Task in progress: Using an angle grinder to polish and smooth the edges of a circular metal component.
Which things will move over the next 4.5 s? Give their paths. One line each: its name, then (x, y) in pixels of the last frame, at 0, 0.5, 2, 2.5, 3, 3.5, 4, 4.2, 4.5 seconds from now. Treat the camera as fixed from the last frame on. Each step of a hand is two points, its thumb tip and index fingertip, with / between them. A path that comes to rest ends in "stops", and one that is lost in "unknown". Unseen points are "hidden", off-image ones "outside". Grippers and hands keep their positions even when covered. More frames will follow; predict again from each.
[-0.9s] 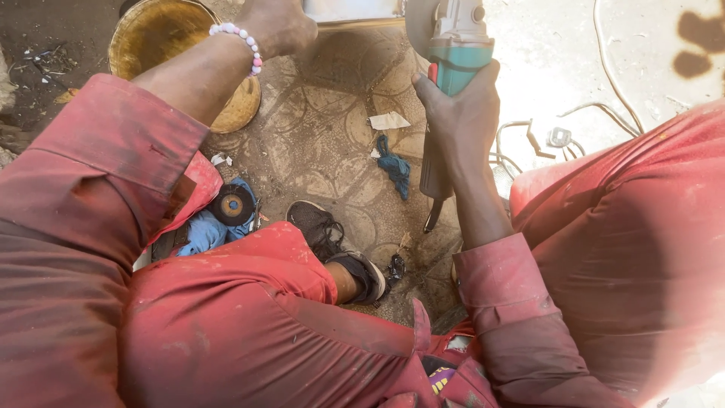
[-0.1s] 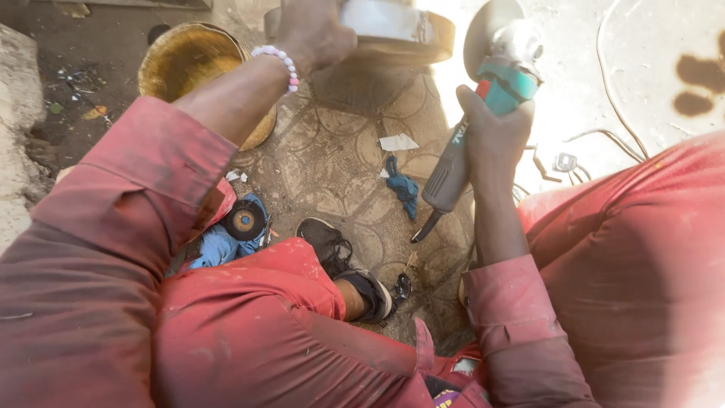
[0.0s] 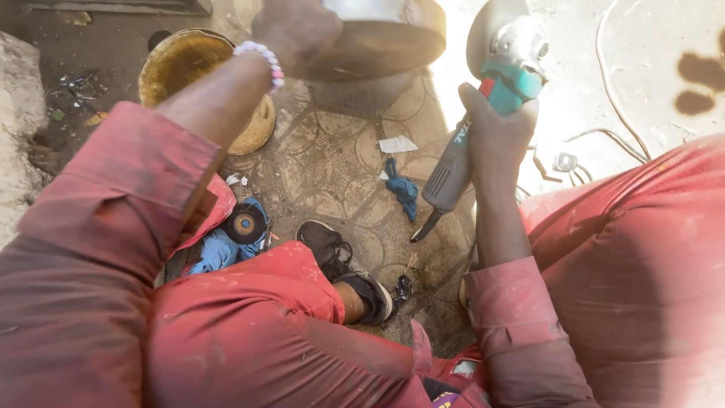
left hand: (310, 34)/(307, 41) (323, 36)/(331, 22) (301, 64)/(308, 70) (300, 44)/(307, 35) unknown
right hand: (464, 89)/(491, 85) (447, 98)/(473, 88) (420, 95)/(459, 85) (408, 91)/(447, 83) (422, 92)/(461, 88) (424, 91)/(467, 87) (425, 88)/(467, 87) (416, 91)/(453, 80) (420, 92)/(457, 83)

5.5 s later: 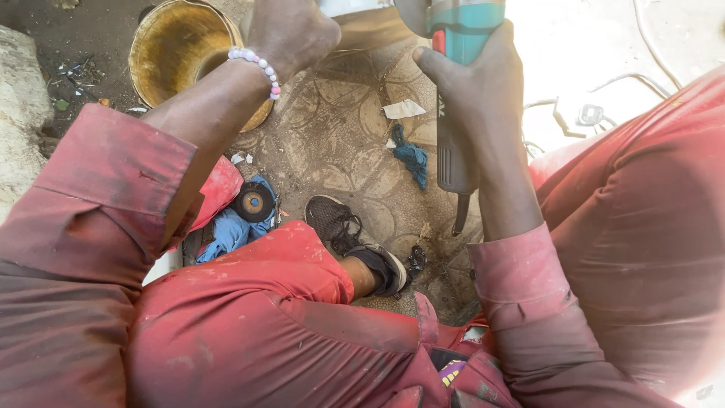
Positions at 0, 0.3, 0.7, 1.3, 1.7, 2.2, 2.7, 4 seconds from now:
left hand: (261, 59)/(266, 42) (269, 60)/(275, 43) (292, 44)/(301, 34) (289, 38)/(292, 34) (282, 37)/(291, 36) (284, 32)/(288, 45) (340, 23)/(300, 20) (260, 31)/(259, 16)
right hand: (423, 53)/(466, 40) (424, 56)/(467, 44) (442, 53)/(469, 42) (440, 56)/(466, 45) (440, 57)/(461, 42) (444, 62)/(464, 51) (460, 56)/(474, 61) (429, 69)/(463, 58)

